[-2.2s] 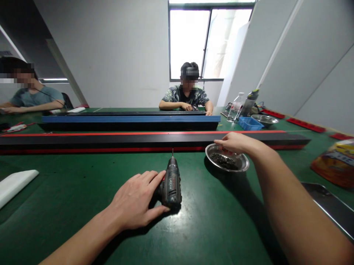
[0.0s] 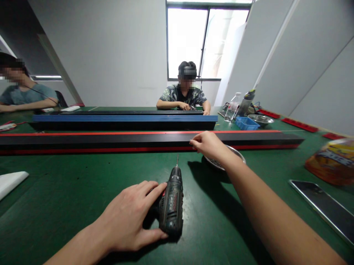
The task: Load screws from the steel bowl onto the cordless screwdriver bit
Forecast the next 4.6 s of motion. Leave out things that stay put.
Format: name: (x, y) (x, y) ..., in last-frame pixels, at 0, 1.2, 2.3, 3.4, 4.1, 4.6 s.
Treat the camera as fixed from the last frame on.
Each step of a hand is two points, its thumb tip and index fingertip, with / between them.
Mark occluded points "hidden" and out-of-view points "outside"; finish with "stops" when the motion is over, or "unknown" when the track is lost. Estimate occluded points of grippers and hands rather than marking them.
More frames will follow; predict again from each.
black cordless screwdriver: (173, 205) (175, 206) (170, 190) (168, 188) (168, 187) (169, 190)
small black screw: (190, 143) (180, 156) hidden hidden hidden hidden
left hand: (162, 231)/(167, 186) (167, 237)/(171, 188) (167, 213)/(166, 178) (162, 209)/(162, 176) stops
right hand: (191, 142)/(191, 148) (182, 154)/(178, 159) (177, 155)/(175, 158) (206, 144)/(217, 156) (208, 142)/(215, 152) (216, 157)/(221, 157)

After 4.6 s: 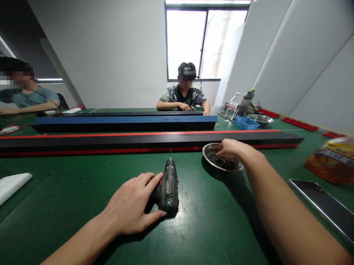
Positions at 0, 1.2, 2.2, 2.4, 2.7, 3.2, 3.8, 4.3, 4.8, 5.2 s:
black cordless screwdriver: (169, 188) (170, 195) (171, 199) (171, 200) (171, 200) (171, 199) (171, 199) (171, 199) (169, 187) (170, 186)
left hand: (163, 208)/(163, 176) (163, 217)/(165, 181) (162, 227)/(167, 184) (162, 225)/(168, 184) (162, 226)/(167, 184) (161, 226)/(167, 184) (162, 226)/(167, 184) (165, 227)/(168, 183) (169, 207)/(165, 175) (168, 206)/(164, 174)
right hand: (215, 156)/(220, 156) (214, 148)/(215, 151) (179, 151)/(178, 155) (179, 151)/(178, 154) (180, 148)/(177, 155) (181, 147)/(178, 154) (181, 147)/(178, 152) (178, 149)/(176, 155) (180, 152)/(177, 154) (178, 150)/(184, 159)

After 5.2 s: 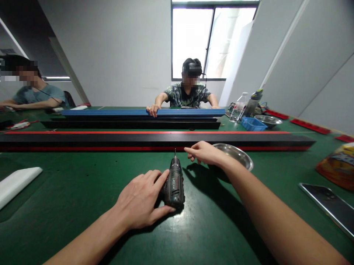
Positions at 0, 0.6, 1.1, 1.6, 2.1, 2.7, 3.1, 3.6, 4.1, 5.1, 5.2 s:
black cordless screwdriver: (175, 185) (173, 185) (174, 192) (174, 193) (176, 198) (177, 202) stops
left hand: (172, 205)/(169, 173) (170, 206)/(169, 174) (171, 215)/(171, 179) (170, 215)/(171, 179) (169, 223)/(173, 182) (170, 230)/(174, 184) stops
right hand: (183, 150)/(188, 159) (212, 143)/(223, 153) (218, 156)/(225, 158) (225, 163)/(227, 163) (213, 144)/(214, 146) (185, 152)/(182, 155) (185, 153)/(182, 157) stops

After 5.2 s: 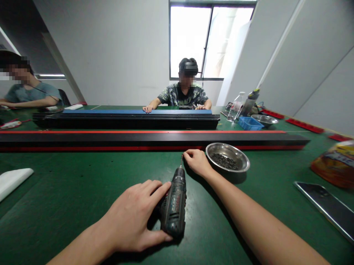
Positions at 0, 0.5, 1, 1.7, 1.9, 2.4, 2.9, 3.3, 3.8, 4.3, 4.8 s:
black cordless screwdriver: (175, 205) (175, 205) (175, 201) (173, 187) (173, 188) (171, 190) (172, 196) (173, 199) (173, 202) stops
left hand: (168, 236)/(172, 186) (168, 237)/(172, 187) (170, 231)/(172, 186) (170, 209)/(167, 175) (170, 210)/(167, 176) (170, 212)/(167, 177) (169, 221)/(168, 182) (169, 225)/(169, 184) (168, 230)/(170, 185) stops
right hand: (185, 154)/(182, 159) (186, 152)/(182, 157) (184, 153)/(180, 154) (185, 147)/(188, 156) (204, 137)/(208, 147) (217, 143)/(222, 150) (225, 158)/(224, 158) (220, 151)/(219, 151) (183, 149)/(181, 151) (181, 153)/(179, 155) (182, 155)/(178, 154)

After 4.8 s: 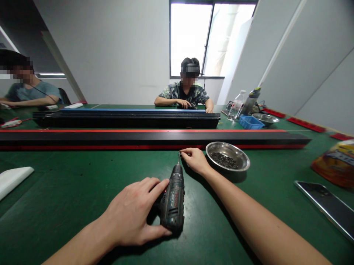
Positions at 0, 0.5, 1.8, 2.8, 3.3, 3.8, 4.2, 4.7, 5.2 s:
black cordless screwdriver: (174, 200) (174, 200) (172, 186) (174, 197) (174, 199) stops
small black screw: hidden hidden hidden hidden hidden (183, 144) (182, 152) stops
left hand: (167, 228)/(170, 183) (167, 228)/(170, 183) (171, 210)/(166, 174) (170, 223)/(169, 180) (169, 228)/(169, 182) (169, 231)/(171, 184) stops
right hand: (182, 154)/(178, 153) (182, 154)/(177, 151) (209, 139)/(218, 149) (224, 153)/(222, 152) (221, 148)/(221, 149) (184, 144)/(183, 147) (182, 151)/(180, 154) (182, 149)/(179, 154) (184, 155)/(179, 152)

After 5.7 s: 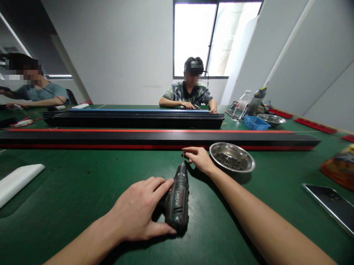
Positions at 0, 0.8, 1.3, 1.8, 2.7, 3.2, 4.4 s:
black cordless screwdriver: (178, 199) (176, 186) (175, 187) (175, 193) (178, 202) stops
left hand: (175, 231)/(174, 183) (174, 211)/(170, 173) (172, 211)/(170, 174) (171, 220)/(171, 178) (174, 231)/(174, 184) stops
right hand: (186, 154)/(181, 151) (191, 144)/(194, 153) (219, 148)/(225, 153) (228, 159)/(229, 157) (185, 149)/(183, 151) (184, 150)/(183, 153) (187, 147)/(184, 154)

